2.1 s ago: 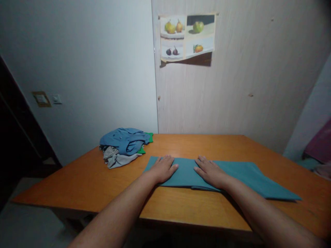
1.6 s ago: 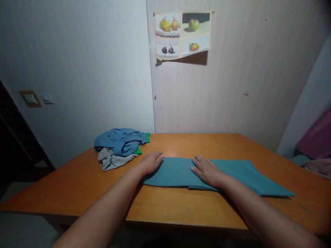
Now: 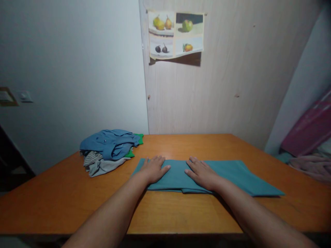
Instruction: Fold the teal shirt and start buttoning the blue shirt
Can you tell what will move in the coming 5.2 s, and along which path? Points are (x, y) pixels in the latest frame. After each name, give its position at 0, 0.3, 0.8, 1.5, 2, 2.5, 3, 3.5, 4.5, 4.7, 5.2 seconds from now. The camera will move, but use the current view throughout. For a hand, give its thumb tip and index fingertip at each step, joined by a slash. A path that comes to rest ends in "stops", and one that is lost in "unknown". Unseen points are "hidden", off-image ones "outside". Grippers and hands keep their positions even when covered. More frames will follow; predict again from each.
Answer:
left hand: (172, 168)/(168, 160) (171, 166)/(168, 158) (183, 173)/(179, 166) (191, 172)/(187, 164) stops
right hand: (185, 171)/(187, 162) (185, 171)/(187, 162) (185, 171)/(187, 161) (195, 166)/(195, 159) (226, 155)/(225, 155) (236, 159)/(241, 163) (238, 159)/(238, 160) (234, 162)/(233, 162) (248, 187)/(232, 174) (254, 185)/(236, 172) (257, 186)/(238, 171)

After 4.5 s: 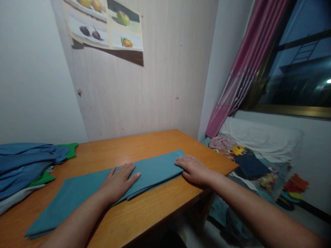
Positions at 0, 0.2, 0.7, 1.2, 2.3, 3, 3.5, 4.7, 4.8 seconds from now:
right hand: (183, 172)/(173, 165) (187, 168)/(176, 162) (189, 168)/(178, 160) (190, 162)/(180, 155) (181, 157)/(179, 152) (167, 159)/(170, 152) (167, 159)/(170, 151) (150, 173)/(154, 161) (150, 173)/(155, 161)

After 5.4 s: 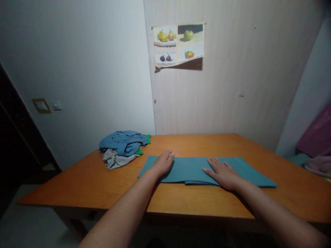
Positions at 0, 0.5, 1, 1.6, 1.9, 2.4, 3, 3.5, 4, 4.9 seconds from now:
left hand: (175, 155)/(175, 155) (173, 166)/(167, 158) (165, 163)/(163, 159) (166, 167)/(162, 158) (164, 166)/(161, 157) (163, 167)/(160, 158) (202, 162)/(198, 157) (209, 175)/(201, 161) stops
right hand: (204, 170)/(209, 160) (204, 169)/(208, 160) (204, 170)/(209, 160) (203, 168)/(208, 159) (203, 167)/(207, 158) (223, 163)/(229, 157) (223, 165)/(228, 159) (224, 166)/(229, 159) (200, 164)/(201, 158) (217, 162)/(219, 155)

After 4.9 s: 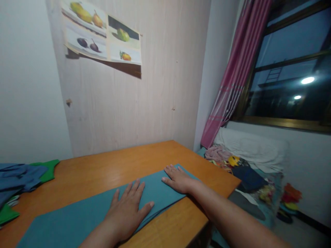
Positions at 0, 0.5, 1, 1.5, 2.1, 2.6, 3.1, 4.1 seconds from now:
right hand: (161, 180)/(163, 169) (169, 174)/(172, 165) (170, 172)/(172, 164) (158, 180)/(162, 169) (148, 187)/(152, 175) unknown

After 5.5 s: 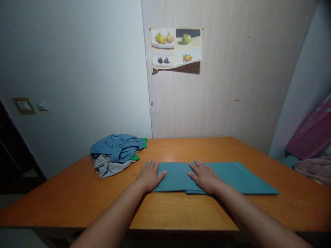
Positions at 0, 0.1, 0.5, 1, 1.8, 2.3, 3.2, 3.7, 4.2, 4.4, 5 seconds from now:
left hand: (166, 172)/(158, 164) (166, 172)/(158, 164) (160, 170)/(153, 163) (160, 166)/(155, 161) (174, 172)/(171, 164) (178, 172)/(175, 163) (175, 172)/(171, 162) stops

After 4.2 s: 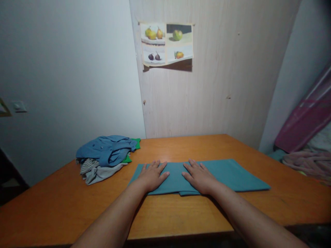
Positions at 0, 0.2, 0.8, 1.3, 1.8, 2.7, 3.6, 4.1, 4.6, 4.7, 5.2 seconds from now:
teal shirt: (195, 178) (195, 178) (195, 178) (195, 178) (195, 178) (195, 178) (195, 178) (195, 178) (198, 177) (198, 177) (204, 176)

